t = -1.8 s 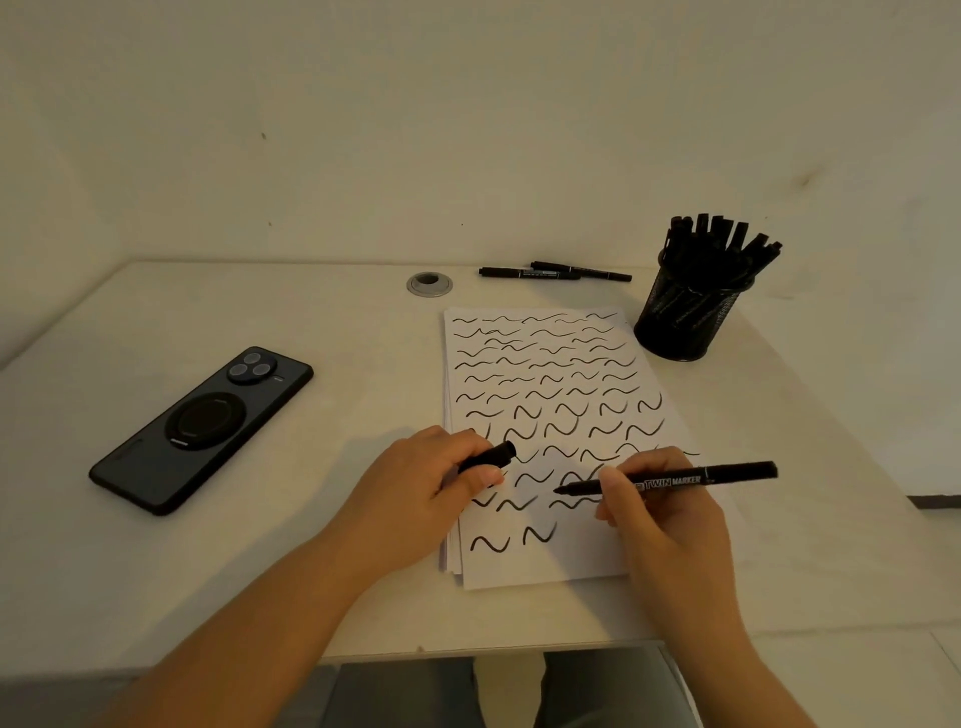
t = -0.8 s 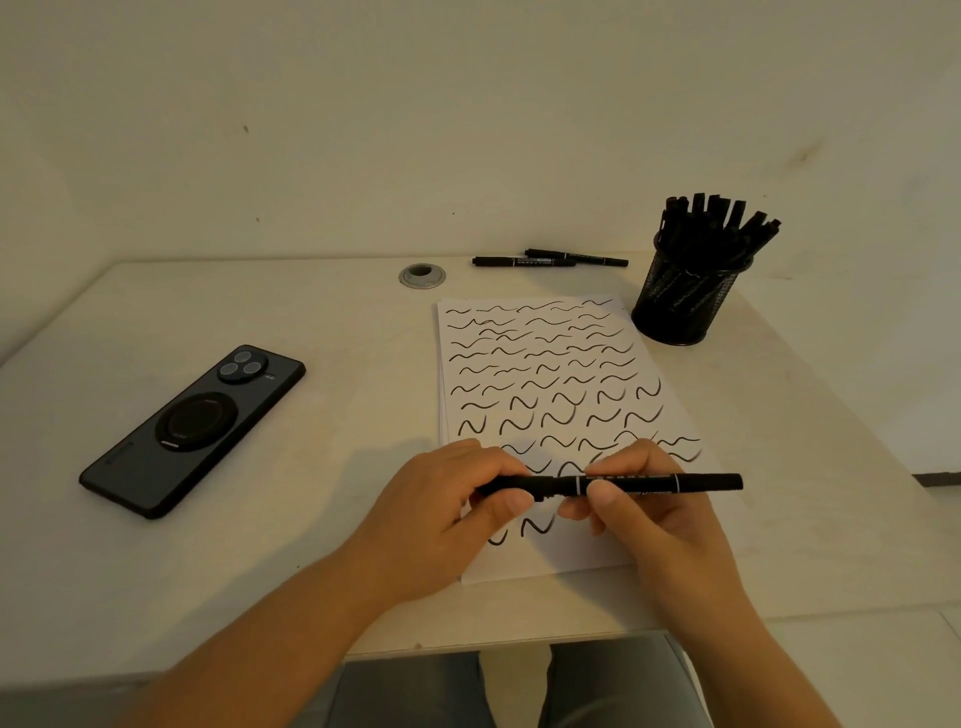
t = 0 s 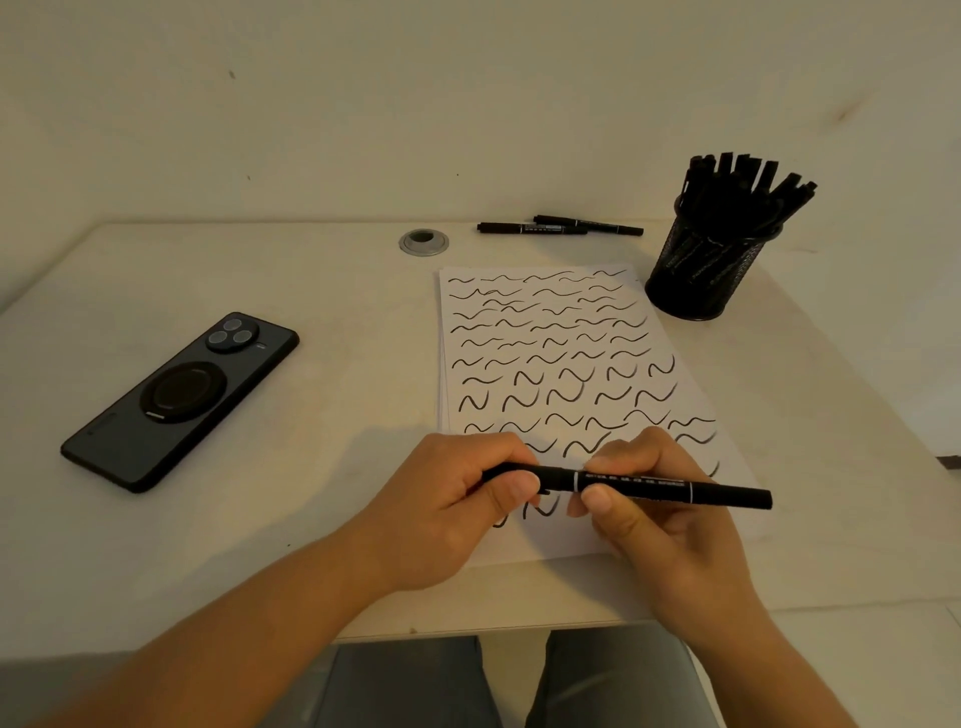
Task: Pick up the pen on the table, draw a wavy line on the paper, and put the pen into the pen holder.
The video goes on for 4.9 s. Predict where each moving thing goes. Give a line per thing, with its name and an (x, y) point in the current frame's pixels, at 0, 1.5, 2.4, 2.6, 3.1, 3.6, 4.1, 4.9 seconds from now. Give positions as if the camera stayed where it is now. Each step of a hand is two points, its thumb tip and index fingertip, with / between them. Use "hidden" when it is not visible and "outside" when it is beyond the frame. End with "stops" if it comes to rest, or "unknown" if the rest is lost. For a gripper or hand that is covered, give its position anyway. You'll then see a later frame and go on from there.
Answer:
black marker pen: (628, 486) (797, 117) hidden hidden hidden hidden hidden hidden
black marker pen: (532, 230) (537, 227) (533, 215) (557, 186) (612, 296) (626, 355) (852, 287) (683, 445)
left hand: (539, 472)/(549, 496) (532, 226)/(529, 210) (521, 209)/(510, 214) (536, 190)/(530, 195) (584, 321)/(598, 319) (560, 387)/(569, 426) (537, 387)/(507, 408) (540, 415)/(544, 437)
right hand: (587, 494)/(588, 480) (776, 115)/outside (707, 213)/(722, 168) (708, 198)/(721, 158) (626, 259)/(597, 265) (631, 321)/(573, 350) (776, 270)/(739, 296) (615, 452)/(617, 460)

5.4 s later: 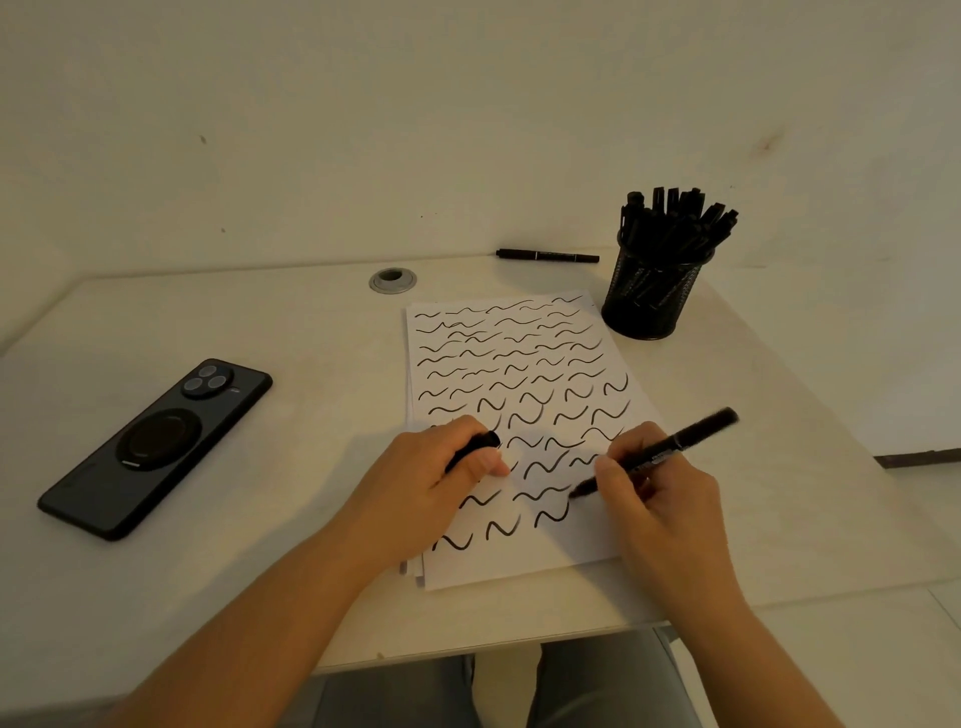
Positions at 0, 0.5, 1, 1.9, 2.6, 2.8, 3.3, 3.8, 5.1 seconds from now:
black marker pen: (655, 453) (683, 453) (631, 469) (613, 491) (544, 426) (562, 407) (694, 253) (788, 179) hidden
black marker pen: (548, 255) (548, 255) (548, 255) (548, 255) (548, 255) (548, 255) (548, 255) (549, 258) (536, 223)
left hand: (500, 443)/(501, 465) (534, 480)/(541, 473) (539, 484)/(543, 478) (558, 499)/(545, 510) (498, 410)/(506, 401) (554, 391)/(559, 386) (595, 249)/(594, 229) (522, 255)/(522, 241) (512, 239)/(507, 245)
right hand: (590, 455)/(596, 474) (620, 441)/(620, 453) (619, 461)/(598, 465) (577, 493)/(590, 499) (596, 439)/(593, 437) (562, 425)/(557, 407) (683, 227)/(703, 201) (798, 152)/(834, 126) (710, 223)/(693, 211)

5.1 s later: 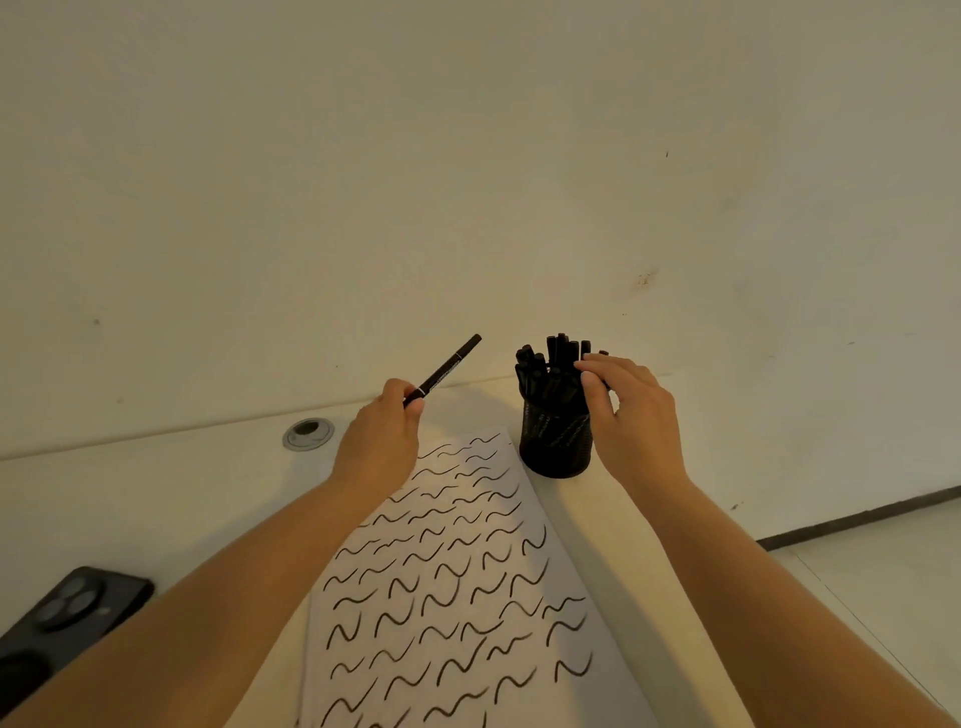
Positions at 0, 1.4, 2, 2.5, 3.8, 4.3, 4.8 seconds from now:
black marker pen: (438, 374) (463, 619) (615, 605) (568, 668) (539, 592) (481, 624) (474, 640)
left hand: (415, 393)/(413, 396) (390, 715)/outside (379, 671)/(395, 701) (412, 647)/(430, 651) (412, 657)/(422, 662) (411, 659)/(427, 639) (410, 659)/(421, 694)
right hand: (590, 375)/(575, 361) (431, 614)/(399, 660) (557, 591)/(549, 609) (505, 682)/(507, 705) (520, 565)/(498, 595) (455, 618)/(451, 636) (442, 646)/(442, 641)

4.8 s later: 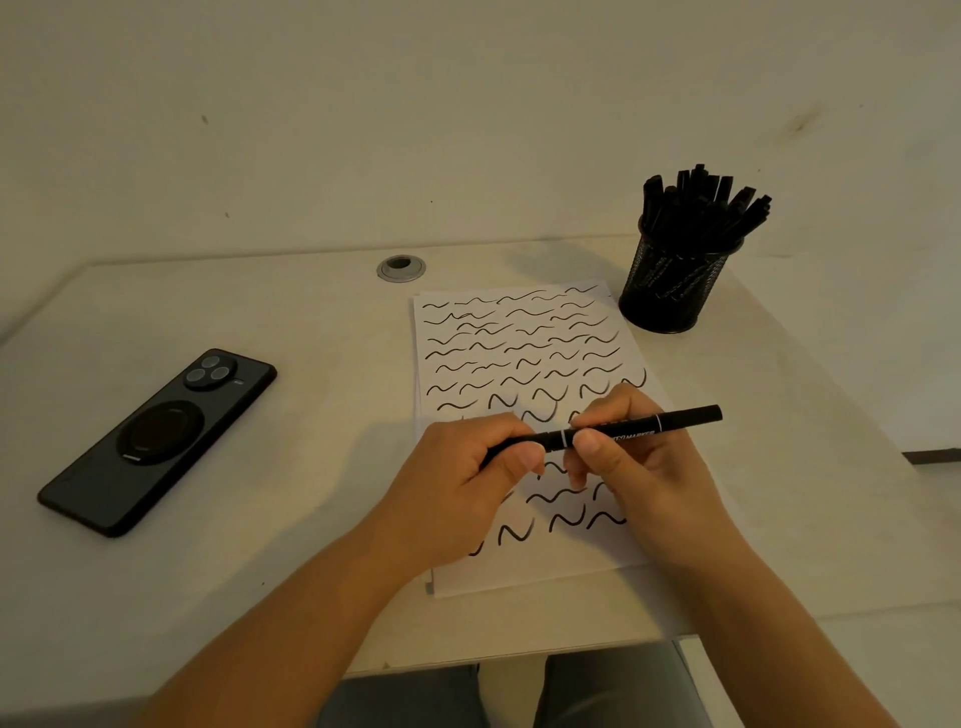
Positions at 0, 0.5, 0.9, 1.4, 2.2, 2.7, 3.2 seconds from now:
black marker pen: (604, 434) (595, 426) (623, 376) (849, 210) (778, 211) (745, 221) (737, 216)
left hand: (539, 442)/(551, 468) (535, 428)/(548, 441) (632, 346)/(618, 342) (678, 272)/(653, 228) (706, 297)/(647, 231) stops
right hand: (571, 435)/(572, 431) (570, 429)/(575, 423) (612, 395)/(606, 371) (837, 201)/(917, 125) (784, 203)/(840, 143) (736, 233)/(754, 191) (738, 238)/(752, 188)

